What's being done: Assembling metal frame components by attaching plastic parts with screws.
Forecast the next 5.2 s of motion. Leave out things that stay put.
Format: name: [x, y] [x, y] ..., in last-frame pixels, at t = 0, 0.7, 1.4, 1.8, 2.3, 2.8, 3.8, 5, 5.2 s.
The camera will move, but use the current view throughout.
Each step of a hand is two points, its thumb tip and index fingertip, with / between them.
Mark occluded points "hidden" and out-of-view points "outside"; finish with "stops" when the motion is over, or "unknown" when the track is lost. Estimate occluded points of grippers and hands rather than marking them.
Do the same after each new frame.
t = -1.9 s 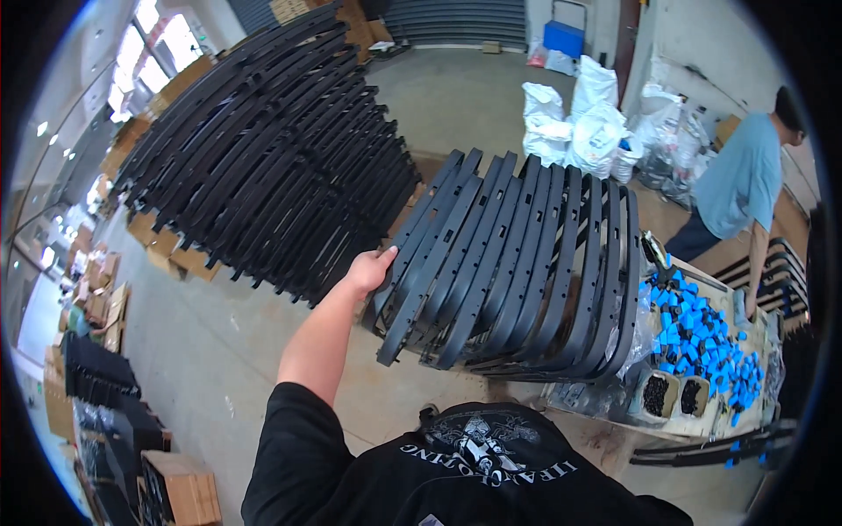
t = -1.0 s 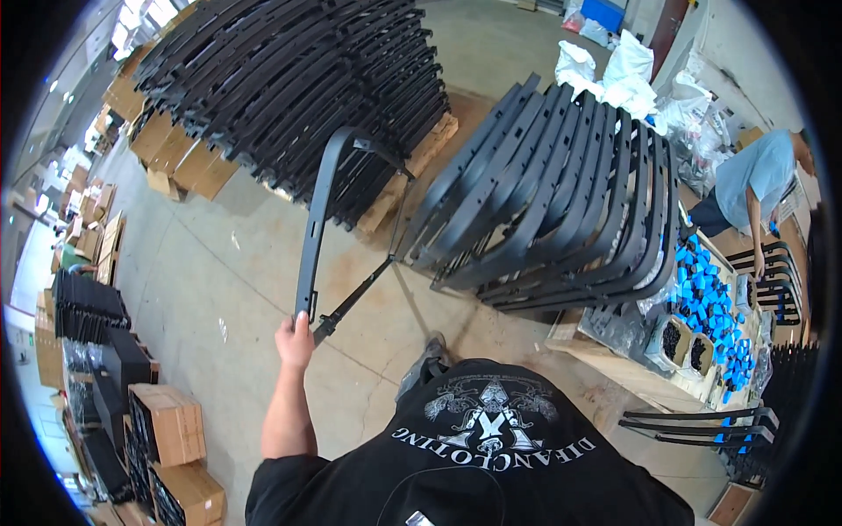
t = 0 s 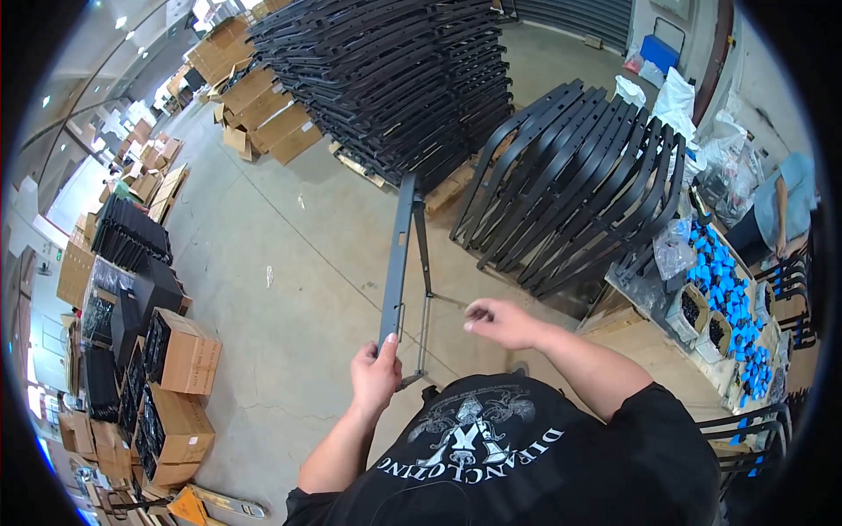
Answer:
dark gray U-shaped metal frame: [397, 263] [468, 304] [689, 368] [706, 321] [718, 323] stops
handful of black screws: hidden hidden hidden hidden hidden hidden hidden [704, 406] [711, 380]
left hand: [391, 333]/[393, 350] [375, 299]/[360, 279] [668, 305]/[656, 320] [691, 263]/[681, 276] [700, 262]/[687, 271] [688, 254]/[680, 265] [702, 268]/[702, 260] [703, 338]/[698, 332] [722, 370]/[718, 360]
right hand: [466, 331]/[469, 319] [543, 356]/[556, 352] [731, 407]/[737, 409] [743, 366]/[745, 367] [722, 386]/[727, 395] [705, 335]/[710, 328] [719, 336]/[717, 334] [708, 394]/[706, 398] [716, 370]/[712, 377]

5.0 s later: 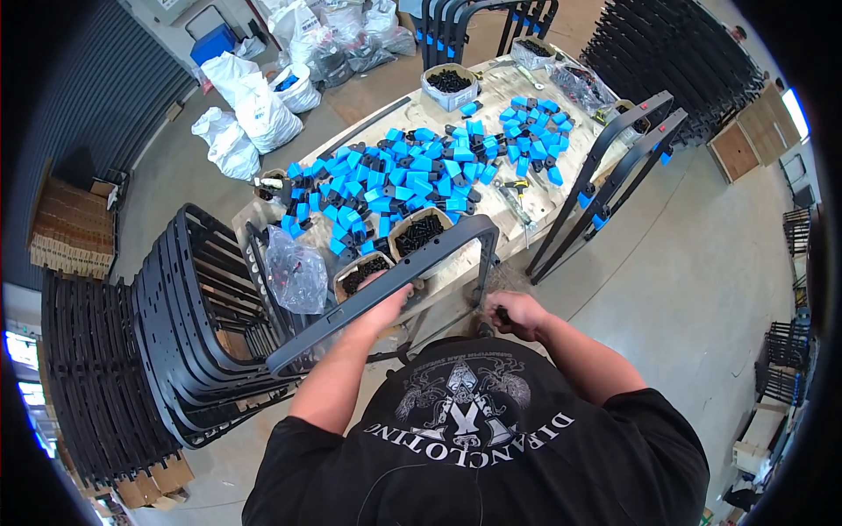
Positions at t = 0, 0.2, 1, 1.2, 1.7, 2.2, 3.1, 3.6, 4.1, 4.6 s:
blue and black plastic part: hidden hidden [342, 227] [366, 258] [451, 321] [468, 334] [494, 287] [493, 280] stops
blue and black plastic part: hidden hidden hidden [363, 274] [451, 356] [458, 338] [500, 321] [498, 316] [493, 319] [492, 323]
handful of black screws: [501, 314] [469, 301] [496, 301] [503, 301] [519, 300] [510, 321] [511, 271] stops
left hand: [407, 289]/[401, 285] [459, 293]/[446, 281] [357, 236]/[338, 222] [354, 260]/[359, 252] [446, 309]/[462, 312] [477, 346]/[471, 341] [502, 283]/[496, 281] stops
right hand: [490, 298]/[492, 306] [461, 284]/[463, 300] [538, 305]/[549, 316] [534, 296]/[548, 304] [512, 290]/[503, 292] [501, 309]/[497, 313] [502, 258]/[498, 261] [496, 252]/[492, 256] [500, 252]/[499, 258] [495, 249]/[501, 266]

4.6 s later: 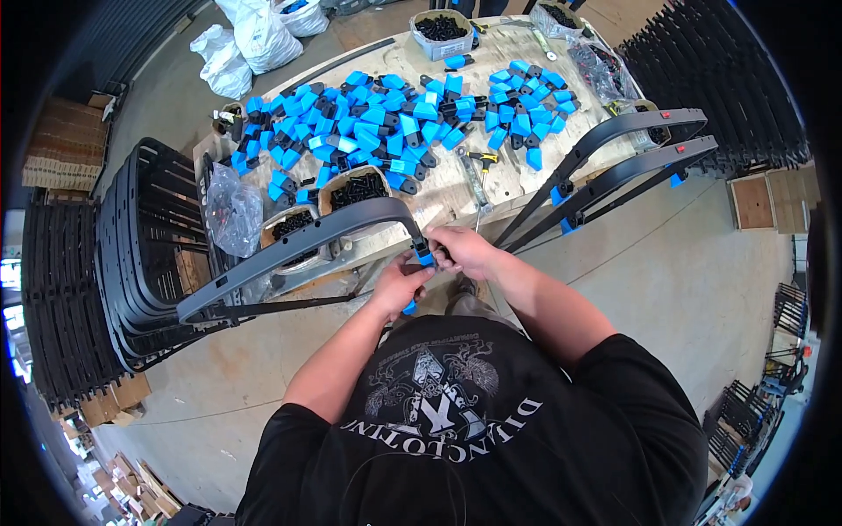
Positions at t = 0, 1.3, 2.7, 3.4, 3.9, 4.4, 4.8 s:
blue and black plastic part: [409, 308] [398, 287] [401, 291] [401, 283] [400, 290] [403, 291] [407, 293]
handful of black screws: [442, 254] hidden hidden hidden hidden hidden [425, 303]
left hand: [430, 268]/[426, 261] [407, 242]/[410, 254] [403, 242]/[408, 255] [407, 247]/[406, 248] [402, 238]/[409, 251] [398, 249]/[394, 242] [360, 270]/[364, 255]
right hand: [430, 229]/[434, 249] [426, 246]/[435, 242] [427, 248]/[435, 242] [426, 247]/[434, 241] [426, 247]/[435, 240] [426, 251]/[439, 247] [394, 262]/[394, 288]

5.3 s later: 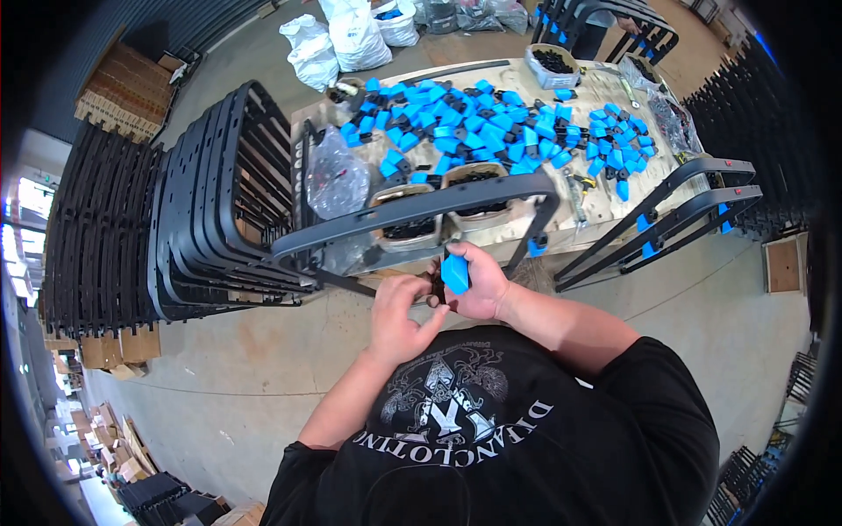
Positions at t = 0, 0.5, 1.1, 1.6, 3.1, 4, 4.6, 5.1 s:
blue and black plastic part: [455, 272] [359, 309] [334, 299] [336, 296] [331, 290] stops
handful of black screws: [437, 288] [352, 328] hidden hidden hidden hidden hidden hidden
left hand: [436, 303]/[425, 287] [344, 337]/[349, 323] [320, 282]/[322, 282] [316, 283]/[317, 285] [324, 302]/[317, 285] [321, 303]/[323, 294] [322, 287]/[320, 292] [320, 287]/[319, 295]
right hand: [450, 250]/[437, 270] [366, 286]/[356, 301] [331, 315]/[346, 299] [332, 308]/[343, 292] [352, 279]/[352, 284] [337, 300]/[336, 300] [337, 285]/[337, 277] [337, 271]/[343, 291]

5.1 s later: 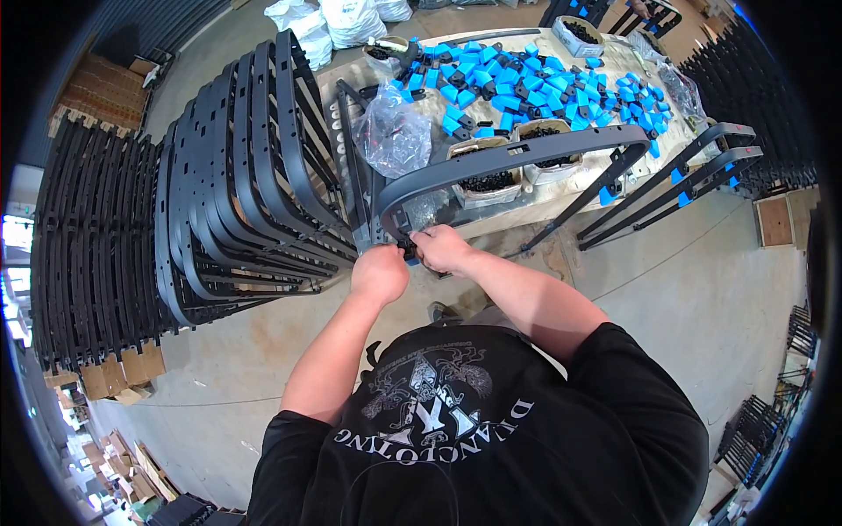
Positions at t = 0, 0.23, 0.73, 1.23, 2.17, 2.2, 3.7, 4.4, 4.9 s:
silver ratchet wrench: hidden hidden hidden [637, 161] [655, 163] [662, 166] [465, 282] [485, 289] [423, 263]
yellow and black T-handle hex key: hidden hidden hidden hidden [630, 155] [636, 162] [377, 256] stops
left hand: [399, 253]/[394, 264] [400, 253]/[394, 264] [398, 254]/[393, 262] [394, 257]/[387, 265] [449, 310]/[443, 314] [457, 304]/[450, 307] [380, 249]/[374, 252] [381, 250]/[379, 247] [383, 245]/[380, 249]
right hand: [412, 235]/[419, 257] [417, 229]/[418, 259] [413, 233]/[417, 248] [436, 238]/[442, 253] [627, 176]/[625, 173] [631, 184]/[629, 180] [476, 292]/[470, 289] [492, 299]/[489, 300] [428, 266]/[435, 254]

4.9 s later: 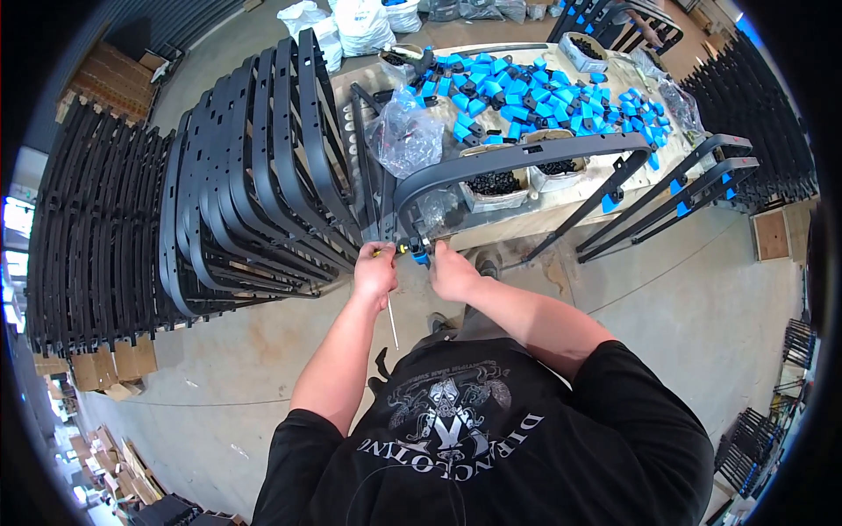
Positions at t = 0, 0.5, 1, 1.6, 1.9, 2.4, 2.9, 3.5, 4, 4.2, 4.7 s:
silver ratchet wrench: [433, 260] [428, 264] [433, 260] [435, 262] [433, 263] [434, 287] [433, 259] [435, 282] [431, 277] [444, 263] [529, 268]
yellow and black T-handle hex key: [385, 252] [385, 257] [389, 254] [391, 252] [389, 254] [389, 255] [387, 255] [385, 257] [387, 257] [389, 255] [433, 256]
left hand: [393, 243]/[389, 248] [393, 244]/[386, 251] [396, 244]/[392, 252] [395, 244]/[389, 252] [397, 243]/[390, 251] [395, 245]/[390, 253] [394, 247]/[389, 253] [397, 251]/[370, 246] [409, 268]/[400, 268] [411, 260]/[402, 261] [442, 270]/[444, 272]
right hand: [435, 266]/[442, 255] [417, 275]/[424, 276] [428, 266]/[434, 269] [429, 268]/[434, 267] [421, 275]/[426, 280] [418, 281]/[425, 289] [428, 276]/[438, 266] [426, 303]/[447, 270] [423, 301]/[438, 282] [440, 283]/[441, 273] [515, 273]/[515, 262]

